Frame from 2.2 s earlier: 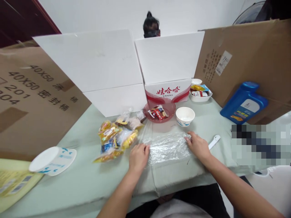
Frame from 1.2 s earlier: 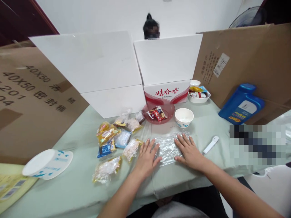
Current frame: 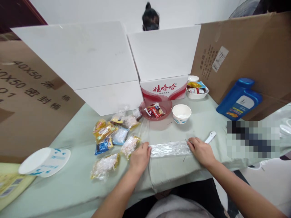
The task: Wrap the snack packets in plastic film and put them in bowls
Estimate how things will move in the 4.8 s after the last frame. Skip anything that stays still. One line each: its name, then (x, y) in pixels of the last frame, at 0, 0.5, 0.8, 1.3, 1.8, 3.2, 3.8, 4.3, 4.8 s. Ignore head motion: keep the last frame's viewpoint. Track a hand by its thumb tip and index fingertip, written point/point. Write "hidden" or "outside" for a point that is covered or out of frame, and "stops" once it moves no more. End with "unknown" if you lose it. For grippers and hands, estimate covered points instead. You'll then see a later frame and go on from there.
clear plastic film: (170, 149) (168, 150) (170, 154) (180, 161) (177, 151) (172, 150) (170, 143) (172, 142) (175, 125)
left hand: (148, 147)/(148, 145) (168, 168)/(165, 148) (167, 166)/(166, 155) (174, 169)/(177, 158) (171, 176)/(174, 158) (166, 152)/(170, 151) (164, 152)/(170, 151) (167, 152)/(171, 148) (165, 150)/(168, 147)
right hand: (189, 142)/(189, 141) (176, 171)/(171, 148) (192, 173)/(185, 159) (203, 188)/(191, 190) (172, 140)/(169, 136) (176, 164)/(173, 157) (171, 137)/(170, 139) (174, 132)/(172, 132) (180, 129)/(175, 129)

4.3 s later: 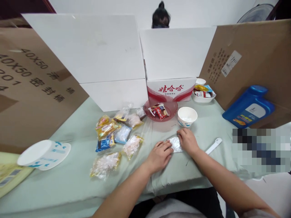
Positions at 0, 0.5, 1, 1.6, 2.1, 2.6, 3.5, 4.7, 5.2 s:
clear plastic film: (175, 145) (180, 128) (182, 120) (186, 119) stops
clear plastic film: (132, 147) (132, 147) (132, 147) (138, 144) (167, 151) (173, 154) (173, 152) (167, 155) (164, 158)
yellow snack packet: (132, 147) (132, 147) (132, 147) (138, 144) (167, 152) (172, 154) (173, 151) (168, 155) (165, 156)
white utility knife: (213, 146) (213, 146) (213, 146) (210, 150) (177, 156) (201, 149) (209, 154) stops
left hand: (170, 155)/(174, 152) (168, 153)/(172, 150) (168, 153)/(171, 150) (137, 149)/(137, 141) (166, 156)/(162, 141) (168, 161)/(166, 149) (150, 148)/(151, 149) (152, 151)/(153, 155) (148, 148)/(149, 144)
right hand: (178, 135)/(176, 135) (185, 133)/(180, 132) (178, 121)/(182, 120) (215, 148)/(208, 144) (182, 157)/(173, 152) (197, 150)/(194, 144) (197, 151)/(196, 150) (179, 155)/(177, 155) (179, 165)/(178, 160)

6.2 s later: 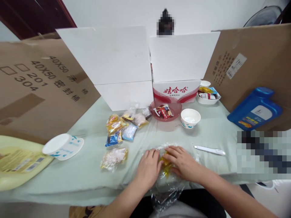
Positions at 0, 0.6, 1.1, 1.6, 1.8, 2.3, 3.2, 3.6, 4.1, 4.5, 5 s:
clear plastic film: (168, 173) (174, 165) (166, 164) (172, 161) (174, 163) (173, 161) (172, 161) (173, 153) (171, 152) (177, 154) (178, 154)
yellow snack packet: (166, 162) (179, 100) (169, 105) stops
left hand: (160, 160)/(160, 155) (159, 164)/(158, 149) (158, 163)/(157, 146) (159, 147)/(158, 138) (166, 155)/(165, 142) (160, 154)/(160, 141) (147, 182)/(152, 182) (149, 160)/(151, 160) (150, 147)/(147, 139) (150, 148)/(148, 140) (151, 149)/(155, 144)
right hand: (172, 168)/(165, 156) (179, 101)/(180, 101) (174, 164)/(172, 153) (184, 146)/(184, 140) (182, 151)/(184, 138) (188, 152)/(189, 139) (203, 175)/(198, 175) (200, 165)/(196, 158) (192, 148)/(190, 142) (201, 142)/(197, 141) (203, 144)/(200, 144)

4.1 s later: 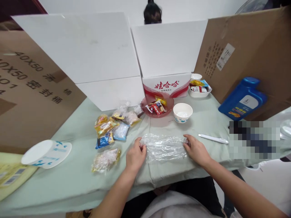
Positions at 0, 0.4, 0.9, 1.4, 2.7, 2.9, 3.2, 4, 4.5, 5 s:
clear plastic film: (165, 148) (170, 149) (171, 149) (173, 150) (167, 146) (165, 146) (167, 146) (166, 144) (165, 145) (182, 166)
left hand: (143, 145)/(140, 137) (144, 146)/(141, 138) (144, 146)/(148, 141) (146, 147)/(149, 140) (143, 143)/(143, 133) (143, 145)/(143, 136) (155, 167)/(156, 148) (141, 142)/(142, 141) (150, 148)/(151, 141) (179, 179)/(181, 164)
right hand: (185, 142)/(183, 136) (193, 135)/(190, 134) (194, 137)/(192, 137) (198, 131)/(195, 134) (176, 153)/(171, 141) (176, 153)/(172, 140) (182, 158)/(181, 138) (190, 139)/(190, 138) (185, 169)/(179, 148) (202, 182)/(190, 183)

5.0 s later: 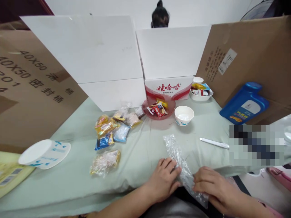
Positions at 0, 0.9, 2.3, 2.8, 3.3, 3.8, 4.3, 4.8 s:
clear plastic film: (183, 171) (174, 153) (173, 143) (179, 121) (182, 118) stops
clear plastic film: (105, 162) (105, 162) (105, 162) (105, 162) (111, 160) (159, 146) (165, 148) (167, 147)
yellow snack packet: (105, 162) (105, 162) (105, 162) (105, 162) (110, 160) (159, 146) (165, 148) (167, 146)
white utility knife: (214, 143) (214, 143) (214, 143) (214, 143) (212, 142) (211, 142) (179, 148) (210, 149)
left hand: (180, 185)/(182, 169) (173, 178)/(179, 169) (165, 152)/(173, 148) (163, 155)/(166, 151) (112, 168)/(115, 155) (153, 153)/(159, 144) (162, 155)/(160, 142) (159, 152)/(163, 151)
right hand: (204, 189)/(192, 189) (170, 150)/(167, 146) (178, 134)/(176, 134) (183, 124)/(179, 122) (191, 131)/(190, 127) (205, 141)/(200, 137) (174, 153)/(165, 149) (183, 149)/(184, 134)

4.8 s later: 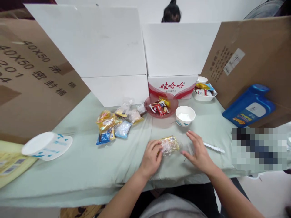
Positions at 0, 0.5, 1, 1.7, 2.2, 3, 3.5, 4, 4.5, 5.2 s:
clear plastic film: (169, 145) (167, 143) (169, 143) (171, 155) (167, 159) (159, 152) (160, 155) (164, 155) (168, 160) (166, 145)
yellow snack packet: (169, 145) (170, 145) (170, 144) (170, 146) (170, 147) (161, 107) stops
left hand: (160, 151)/(164, 149) (134, 152)/(132, 151) (161, 143)/(163, 134) (150, 151)/(153, 141) (160, 155)/(164, 145) (161, 125)/(163, 121) (141, 147)/(144, 143) (138, 157)/(141, 146) (138, 180)/(140, 182) (145, 137)/(143, 133)
right hand: (184, 148)/(186, 134) (186, 141)/(185, 143) (181, 142)/(178, 140) (179, 143)/(175, 139) (172, 153)/(173, 135) (172, 161)/(171, 137) (181, 164)/(177, 147) (188, 149)/(184, 139) (197, 175)/(190, 174) (189, 141)/(189, 134)

